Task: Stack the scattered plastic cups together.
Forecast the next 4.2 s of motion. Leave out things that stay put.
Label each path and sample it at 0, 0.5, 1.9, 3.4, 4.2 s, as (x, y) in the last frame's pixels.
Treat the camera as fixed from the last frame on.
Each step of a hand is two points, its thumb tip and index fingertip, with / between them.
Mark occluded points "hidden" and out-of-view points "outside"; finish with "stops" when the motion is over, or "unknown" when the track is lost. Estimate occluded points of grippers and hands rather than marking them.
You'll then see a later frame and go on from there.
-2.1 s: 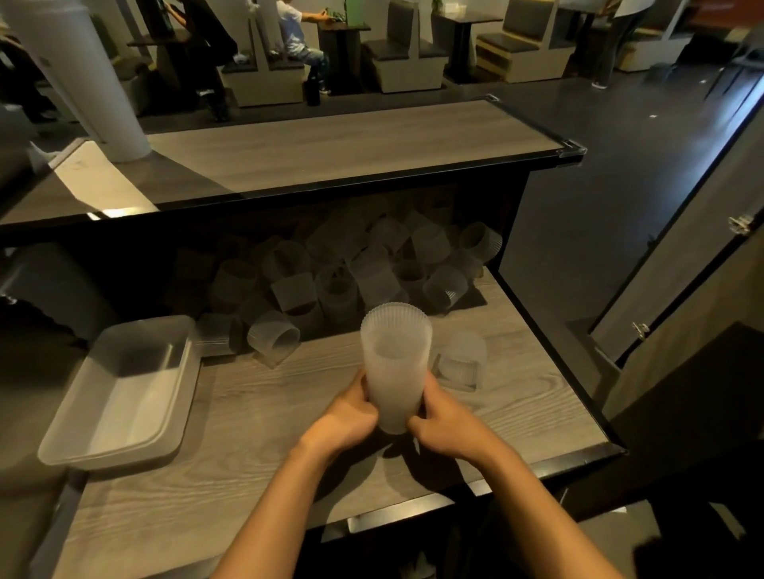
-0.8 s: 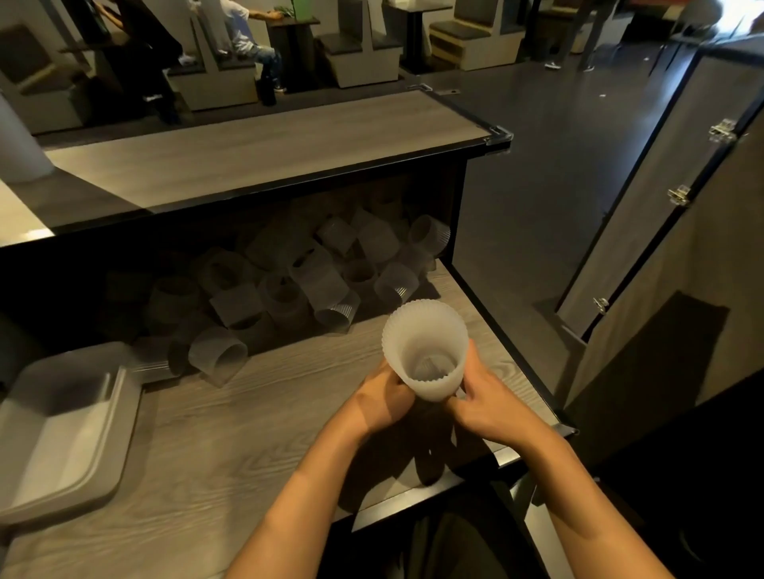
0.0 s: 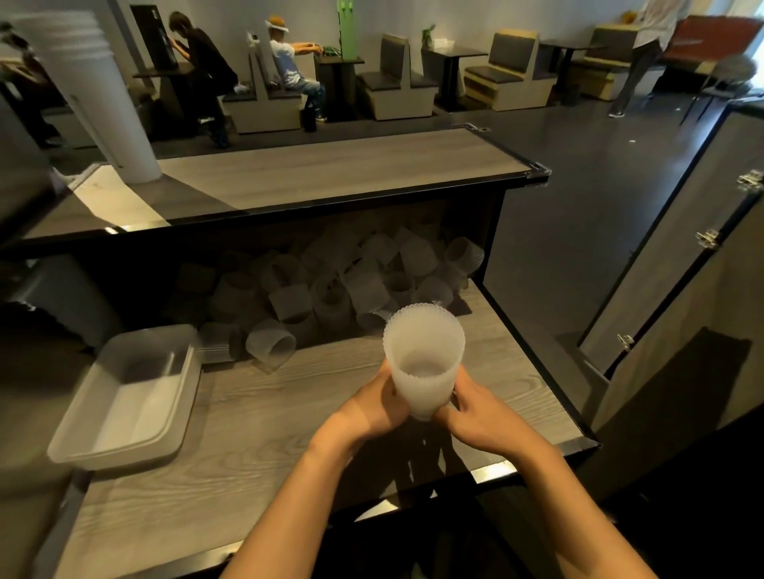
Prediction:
tall stack of translucent plastic cups: (424, 361) (374, 374) (272, 292) (273, 313) (276, 338)
left hand: (431, 400)/(426, 372) (376, 409)/(365, 383) (264, 338)/(243, 307) (272, 340)/(247, 310) (263, 389)/(261, 363)
right hand: (429, 410)/(426, 352) (376, 428)/(378, 373) (256, 347)/(266, 311) (256, 354)/(264, 317) (268, 400)/(275, 343)

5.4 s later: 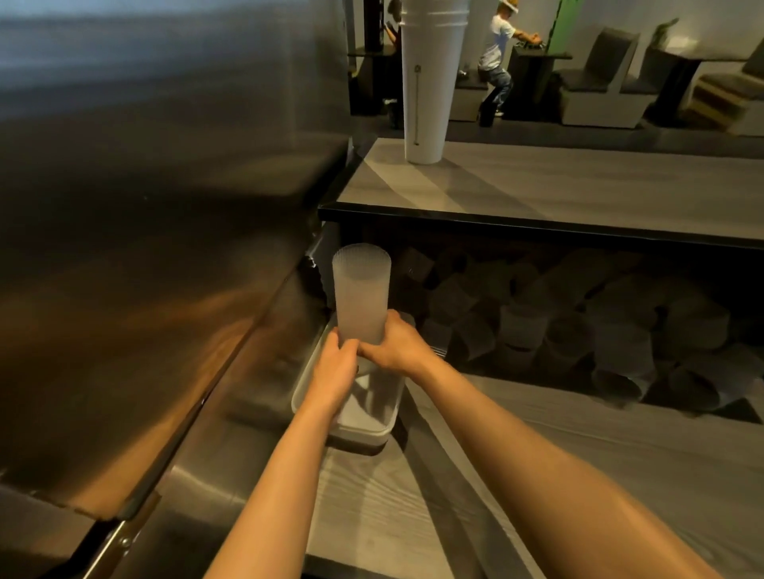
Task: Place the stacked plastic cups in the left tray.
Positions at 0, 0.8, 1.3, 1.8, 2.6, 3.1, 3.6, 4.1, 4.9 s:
left hand: (355, 344)/(354, 324) (445, 358)/(453, 345) (672, 314)/(643, 311) (709, 275)/(691, 271) (711, 333)/(688, 313) unknown
right hand: (349, 344)/(377, 316) (560, 385)/(563, 361) outside outside/(757, 348) (762, 381)/(749, 369) unknown

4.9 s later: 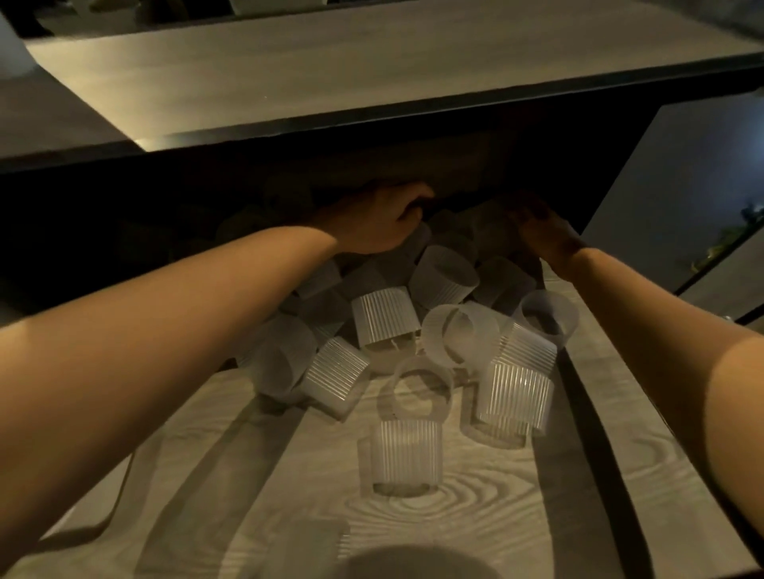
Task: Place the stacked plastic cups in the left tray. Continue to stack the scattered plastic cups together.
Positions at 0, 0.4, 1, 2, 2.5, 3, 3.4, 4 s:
left hand: (418, 207)/(430, 190) (400, 218)/(412, 202) (402, 224)/(414, 208) (394, 218)/(403, 196) (390, 232)/(396, 226) (391, 236)/(401, 234) (395, 251)/(397, 243) (344, 289)/(364, 264)
right hand: (514, 207)/(510, 195) (512, 217)/(506, 204) (499, 218)/(495, 206) (485, 207)/(499, 190) (481, 221)/(488, 196) (462, 238)/(468, 217) (456, 218)/(460, 212) (390, 291)/(380, 271)

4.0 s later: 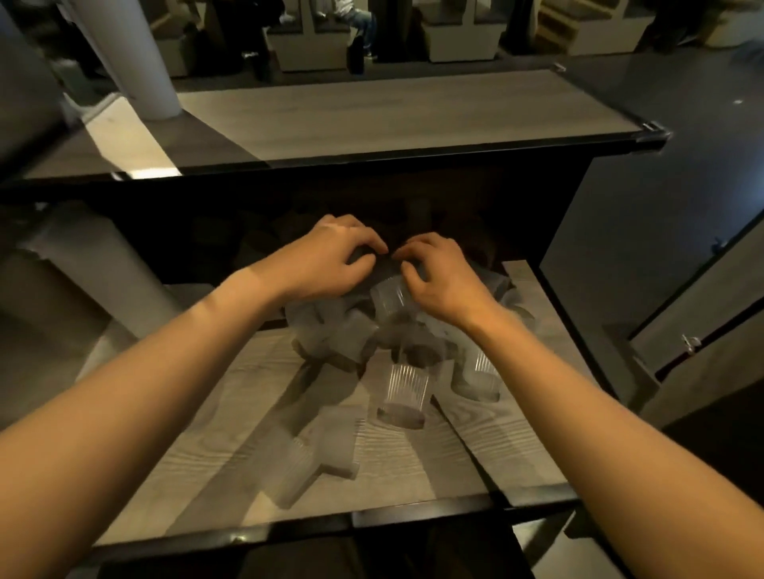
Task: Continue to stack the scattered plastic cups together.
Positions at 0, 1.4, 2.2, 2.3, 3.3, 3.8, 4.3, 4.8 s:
short stack of translucent plastic cups: (338, 437) (324, 463) hidden hidden (412, 425) (403, 423) (421, 391) (419, 363)
left hand: (376, 257)/(388, 245) (339, 509)/(341, 429) (395, 404)/(369, 377) (397, 403)/(377, 371) (405, 413)/(398, 391) (389, 419)/(384, 400) (393, 375)/(401, 360) (407, 350)/(401, 349)
right hand: (402, 266)/(396, 254) (325, 454)/(331, 406) (409, 412)/(433, 385) (407, 413)/(428, 382) (411, 439)/(441, 396) (401, 461)/(407, 417) (430, 389)/(435, 378) (444, 343)/(430, 344)

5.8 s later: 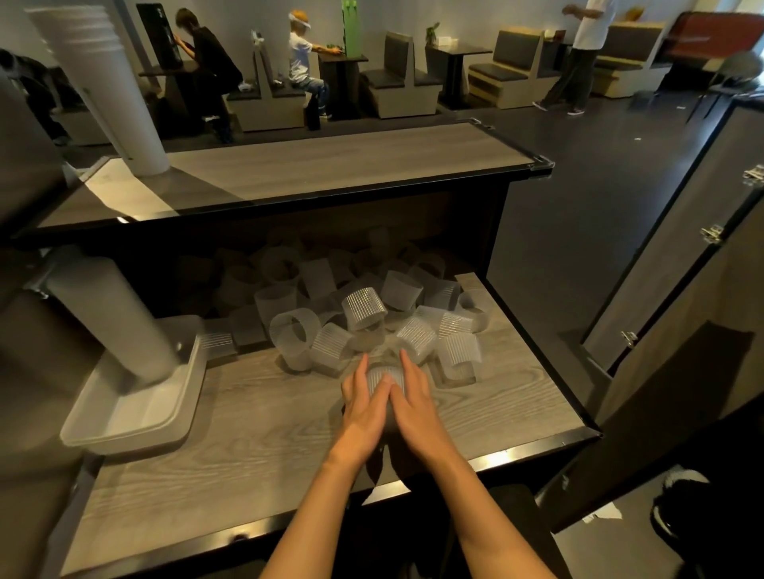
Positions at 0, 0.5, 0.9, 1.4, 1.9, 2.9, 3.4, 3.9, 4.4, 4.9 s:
short stack of translucent plastic cups: (384, 388) (375, 410) (375, 412) (376, 402) (377, 415) (451, 345) (433, 349) (387, 357) (367, 384) (374, 405)
left hand: (383, 375)/(364, 352) (374, 409)/(357, 388) (373, 415)/(354, 393) (379, 412)/(350, 386) (376, 419)/(358, 386) (447, 335)/(441, 326) (412, 351)/(407, 344) (364, 365)/(357, 353) (352, 389)/(355, 376) (371, 401)/(356, 394)
right hand: (391, 377)/(402, 348) (374, 417)/(378, 385) (375, 422)/(388, 379) (370, 420)/(391, 373) (371, 428)/(396, 376) (446, 353)/(499, 318) (413, 370)/(457, 332) (367, 376)/(422, 326) (354, 407)/(392, 356) (362, 426)/(389, 386)

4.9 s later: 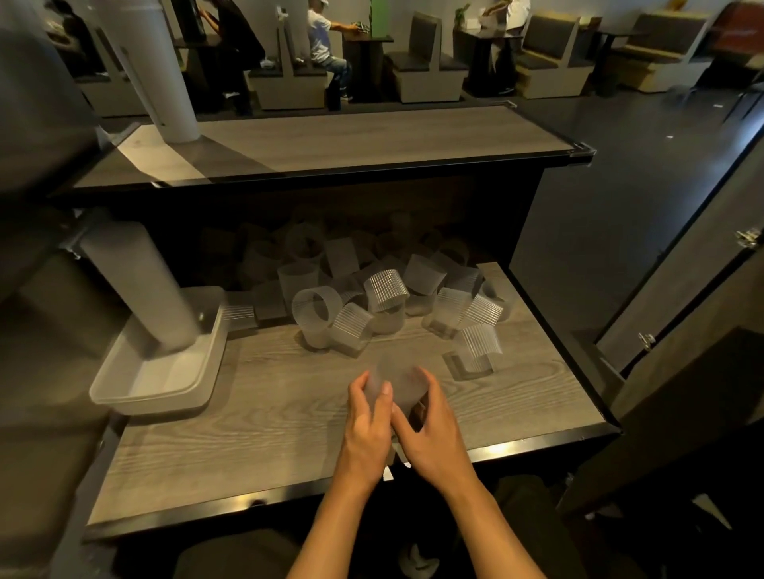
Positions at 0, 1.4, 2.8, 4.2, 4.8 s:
short stack of translucent plastic cups: (395, 386) (304, 306) (293, 333) (475, 315) (485, 332)
left hand: (393, 381)/(377, 374) (285, 298)/(289, 285) (270, 325)/(279, 319) (465, 301)/(464, 298) (463, 316)/(459, 316)
right hand: (384, 405)/(410, 368) (303, 335)/(317, 285) (300, 365)/(310, 308) (450, 346)/(489, 304) (494, 344)/(495, 314)

